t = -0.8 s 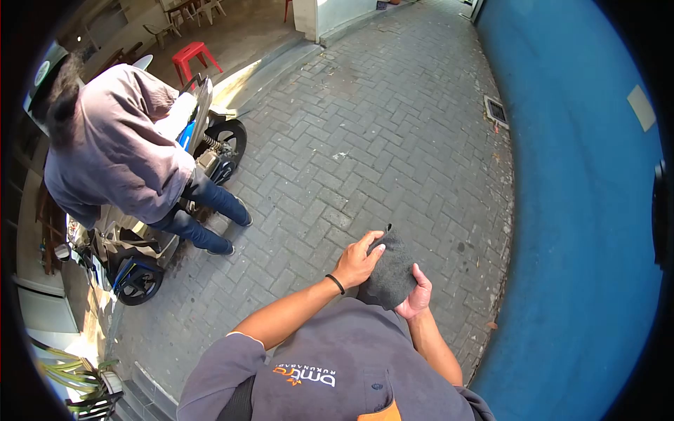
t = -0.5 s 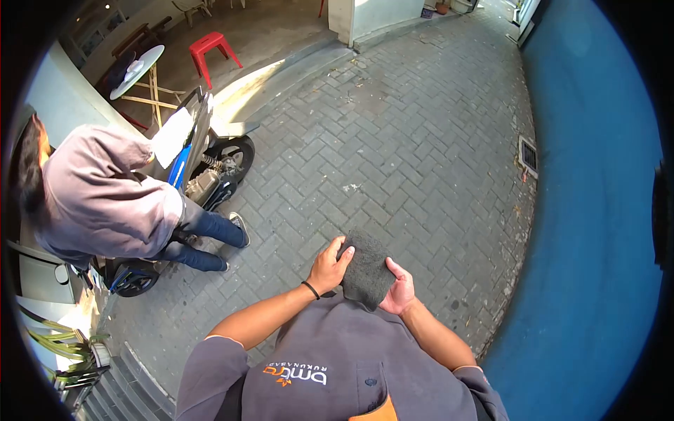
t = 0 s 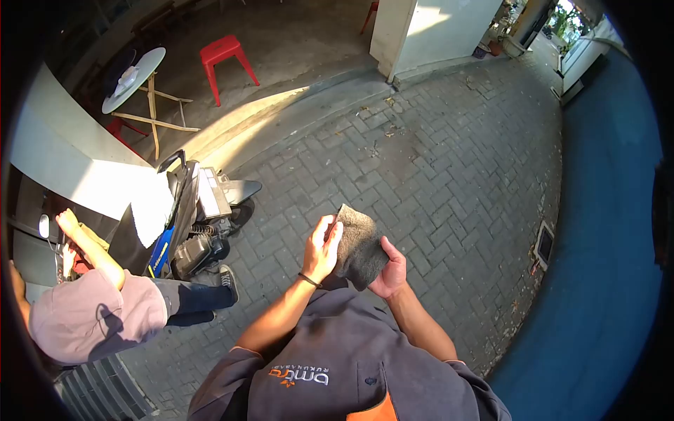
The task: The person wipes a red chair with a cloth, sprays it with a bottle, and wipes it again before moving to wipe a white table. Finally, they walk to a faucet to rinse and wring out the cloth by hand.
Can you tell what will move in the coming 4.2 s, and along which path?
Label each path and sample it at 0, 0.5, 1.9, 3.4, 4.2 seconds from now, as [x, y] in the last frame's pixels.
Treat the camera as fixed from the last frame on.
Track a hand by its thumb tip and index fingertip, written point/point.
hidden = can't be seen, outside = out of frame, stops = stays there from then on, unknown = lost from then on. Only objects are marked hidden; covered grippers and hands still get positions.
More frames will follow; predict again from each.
dark gray cloth: [359, 247] [362, 67] outside outside outside
left hand: [340, 224]/[338, 221] [347, 57]/[346, 59] outside outside outside
right hand: [384, 237]/[359, 232] [387, 62]/[366, 60] outside outside outside

